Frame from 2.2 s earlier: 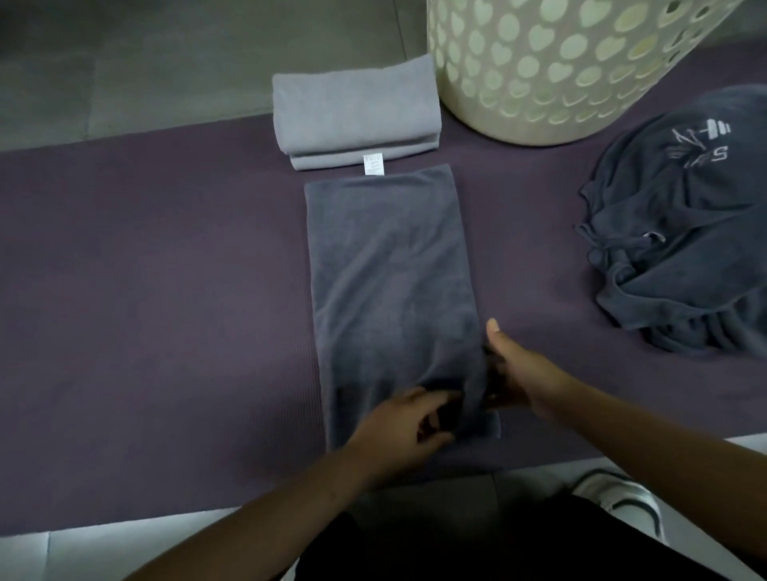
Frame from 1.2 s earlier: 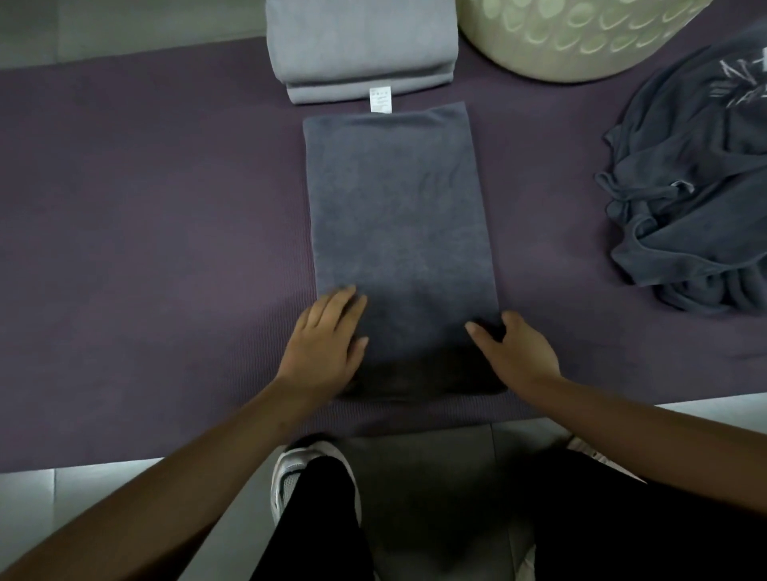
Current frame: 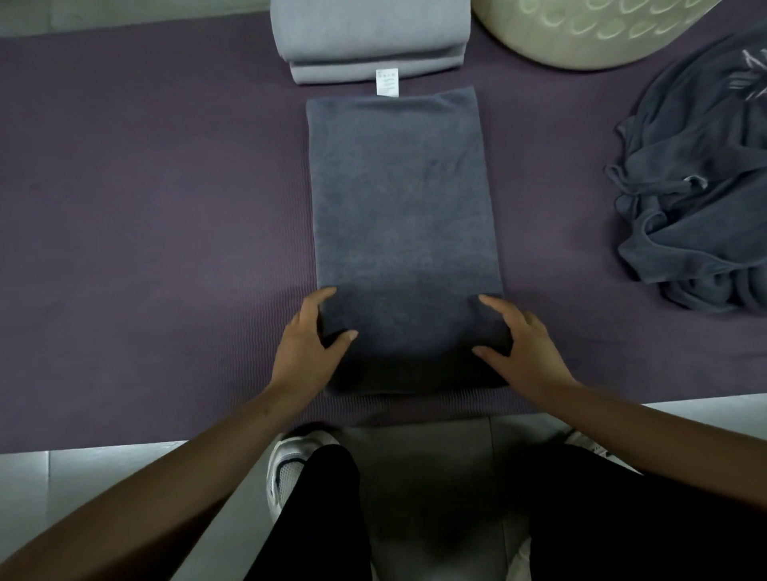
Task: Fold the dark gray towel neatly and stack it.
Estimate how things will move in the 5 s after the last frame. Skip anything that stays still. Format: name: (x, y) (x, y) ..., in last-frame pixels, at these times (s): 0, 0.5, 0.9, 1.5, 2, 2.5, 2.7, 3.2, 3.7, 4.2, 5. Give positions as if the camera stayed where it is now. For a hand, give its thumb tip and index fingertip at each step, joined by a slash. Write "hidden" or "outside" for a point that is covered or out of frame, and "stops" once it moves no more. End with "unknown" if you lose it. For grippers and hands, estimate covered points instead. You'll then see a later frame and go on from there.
dark gray towel: (406, 240) (407, 244) (405, 250) (397, 199) (402, 229) (409, 263) (410, 264) (407, 252) stops
left hand: (354, 328)/(332, 286) (343, 347)/(347, 315) (322, 320)/(333, 302) (319, 201)/(319, 220) (351, 293)/(339, 304) (310, 221)/(315, 236) (341, 221)/(321, 234) (319, 191)/(311, 196) (359, 212)/(341, 179) (381, 285)/(360, 242) (365, 242)/(332, 199)
right hand: (476, 346)/(483, 291) (483, 338)/(476, 298) (495, 310)/(488, 278) (470, 168)/(471, 188) (480, 255)/(485, 259) (470, 219)/(480, 223) (454, 208)/(467, 207) (455, 179)/(469, 169) (447, 193)/(456, 157) (445, 263)/(451, 221) (439, 220)/(449, 173)

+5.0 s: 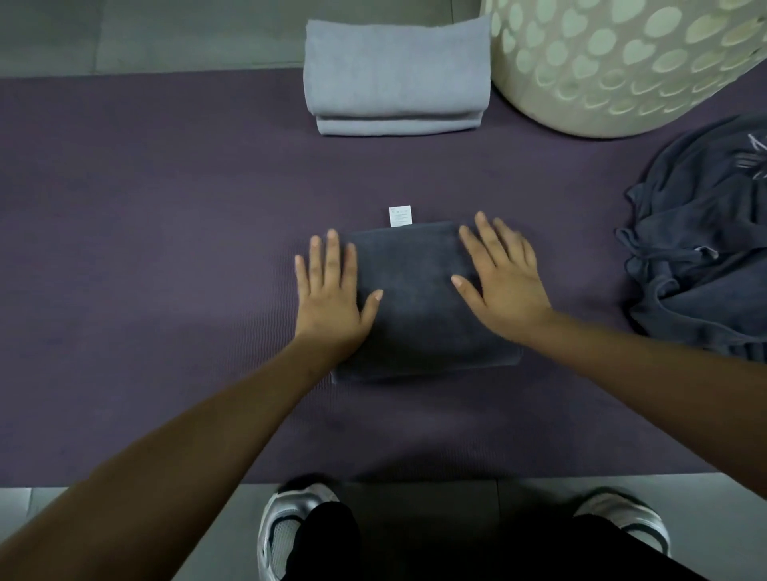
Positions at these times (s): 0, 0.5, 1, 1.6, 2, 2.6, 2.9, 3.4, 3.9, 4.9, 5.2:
dark gray towel: (419, 300) (416, 294) (416, 288) (416, 277) (422, 316) (421, 311) (419, 306) (431, 303) (425, 304) (400, 225) (394, 48)
left hand: (378, 289)/(347, 245) (408, 378)/(418, 332) (417, 363)/(418, 316) (399, 320)/(403, 310) (384, 323)/(387, 323) (354, 305)/(348, 298) (344, 289)/(331, 300) (444, 314)/(438, 272) (383, 297)/(372, 271) (320, 209)/(289, 200) (301, 41)/outside
right hand: (453, 273)/(463, 228) (449, 364)/(439, 342) (442, 330)/(437, 322) (455, 301)/(462, 299) (461, 308)/(468, 320) (480, 295)/(478, 286) (484, 269)/(499, 271) (486, 269)/(511, 252) (467, 282)/(473, 257) (481, 195)/(490, 207) (482, 24)/outside

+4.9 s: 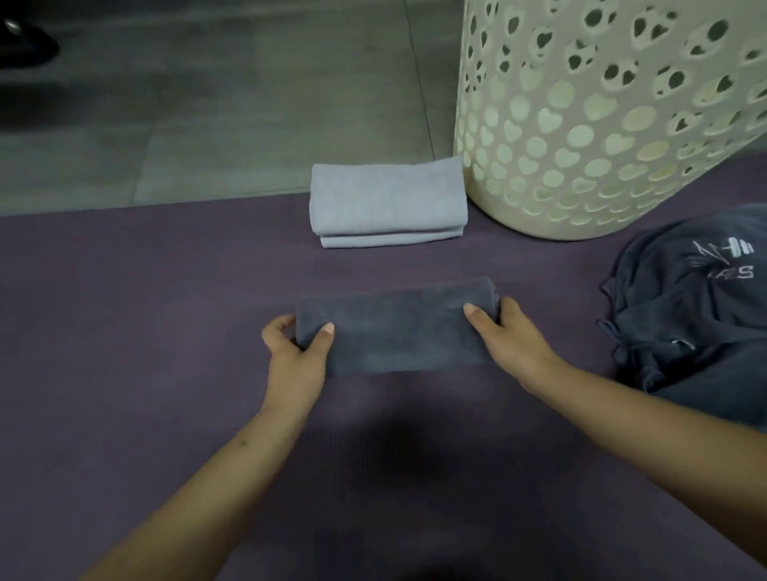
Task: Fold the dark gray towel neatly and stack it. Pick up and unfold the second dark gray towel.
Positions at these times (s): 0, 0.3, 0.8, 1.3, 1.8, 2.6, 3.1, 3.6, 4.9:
dark gray towel: (397, 329) (384, 187) (388, 176) stops
dark gray towel with white logo: (695, 294) (695, 294) (695, 294) (695, 294) (695, 294) (694, 309) (658, 286) (568, 321) (418, 379)
left hand: (324, 322)/(296, 314) (309, 192)/(277, 164) (331, 180)/(331, 164) (407, 216)/(402, 166) (576, 305)/(555, 279) (741, 312)/(725, 294) (535, 291)/(542, 281) (319, 398)/(339, 404) (223, 350)/(228, 356)
right hand: (468, 302)/(478, 310) (453, 174)/(484, 128) (429, 191)/(446, 144) (438, 195)/(453, 144) (579, 312)/(585, 289) outside (650, 357)/(645, 307) (465, 372)/(465, 340) (385, 345)/(397, 358)

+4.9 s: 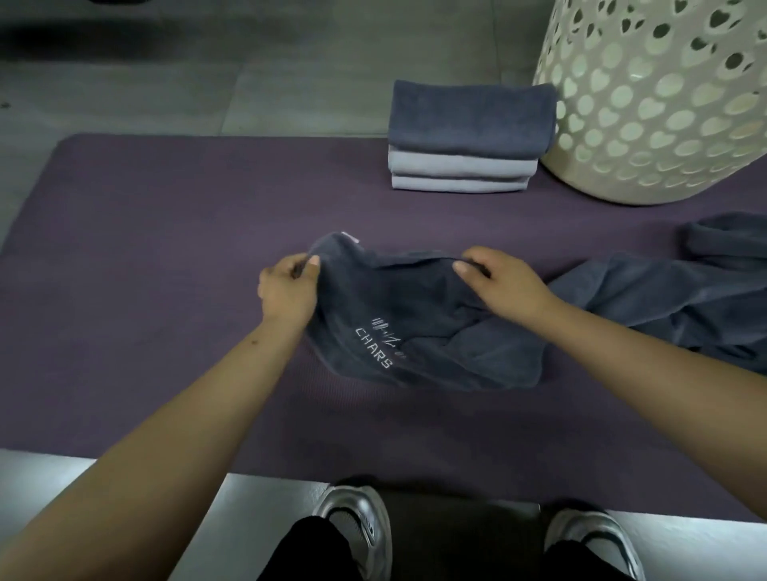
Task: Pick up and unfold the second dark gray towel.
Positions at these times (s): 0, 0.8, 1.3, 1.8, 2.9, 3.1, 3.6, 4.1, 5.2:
dark gray towel with white logo: (461, 323) (464, 321) (465, 315) (479, 329) (470, 332) (458, 330) (416, 330) (387, 245) (475, 331)
left hand: (313, 252)/(311, 263) (390, 258)/(381, 241) (386, 225)/(404, 239) (394, 247)/(384, 207) (448, 265)/(457, 238) (422, 231)/(430, 231) (317, 217)/(331, 222) (220, 109)/(254, 115) (545, 349)/(539, 366)
right hand: (456, 262)/(464, 275) (477, 250)/(483, 259) (464, 258)/(479, 273) (475, 233)/(483, 255) (477, 239)/(464, 255) (474, 251)/(460, 242) (489, 326)/(489, 310) (495, 163)/(487, 164) (569, 407)/(561, 401)

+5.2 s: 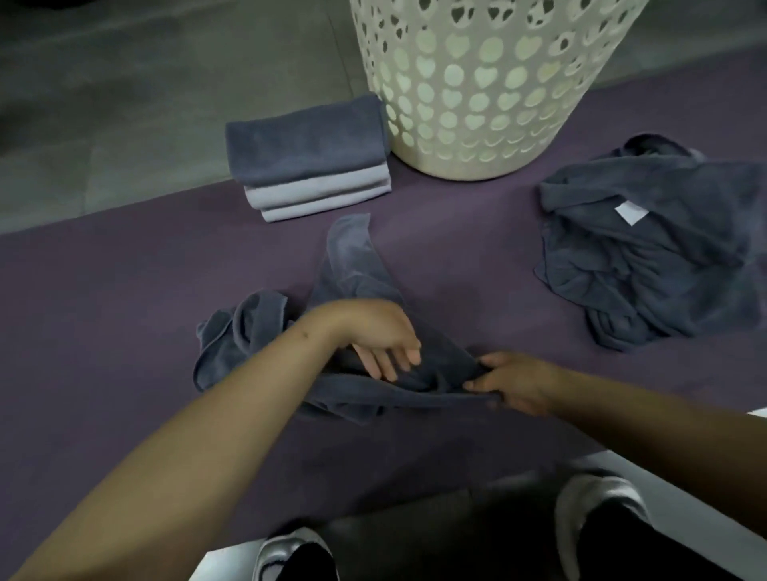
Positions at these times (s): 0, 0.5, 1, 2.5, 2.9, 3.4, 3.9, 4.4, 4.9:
dark gray towel with white logo: (354, 347) (391, 349) (449, 328) (416, 327) (369, 297) (392, 343) (382, 366) (349, 323) (352, 331)
left hand: (418, 345)/(419, 362) (383, 225)/(370, 216) (473, 179)/(474, 185) (348, 315)/(331, 305) (312, 204)/(317, 229) (335, 319)/(335, 317) (330, 365)/(327, 378) (160, 283)/(175, 292) (153, 294)/(165, 307)
right hand: (463, 389)/(459, 385) (511, 398)/(532, 404) (562, 404)/(566, 405) (501, 348)/(498, 324) (437, 265)/(432, 243) (428, 318)/(426, 299) (367, 317)/(355, 296) (395, 269)/(406, 285) (344, 276)/(362, 257)

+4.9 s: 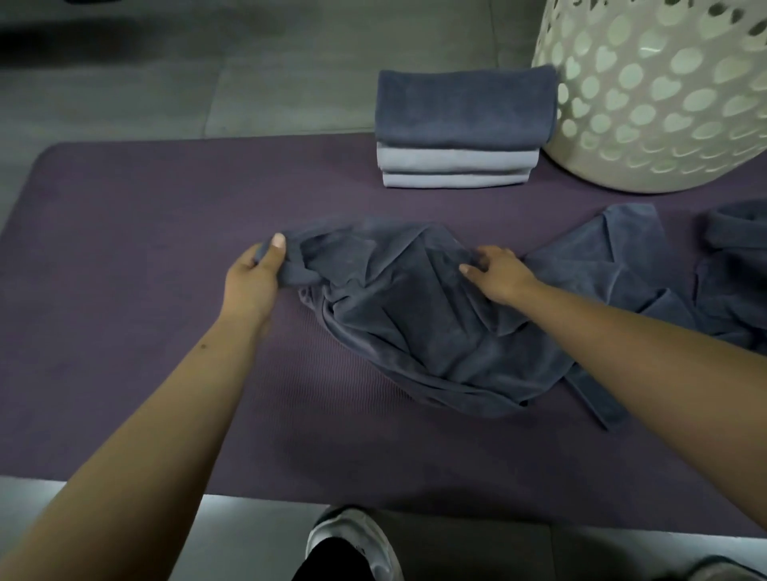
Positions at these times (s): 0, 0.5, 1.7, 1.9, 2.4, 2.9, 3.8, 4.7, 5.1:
dark gray towel with white logo: (461, 323) (422, 318) (401, 281) (395, 281) (421, 288) (375, 285) (342, 306) (378, 317) (391, 316)
left hand: (281, 235)/(289, 251) (121, 198)/(119, 237) (222, 300)/(217, 309) (259, 297)/(245, 296) (246, 289)/(248, 306) (121, 400)/(115, 427) (148, 410)/(94, 384) (426, 460)/(415, 444) (437, 445)/(430, 441)
right hand: (459, 262)/(477, 247) (417, 244)/(422, 255) (315, 375)/(324, 370) (334, 332)/(343, 339) (329, 334)/(332, 327) (285, 395)/(292, 369) (306, 459)/(293, 440) (451, 453)/(463, 453) (493, 427)/(508, 423)

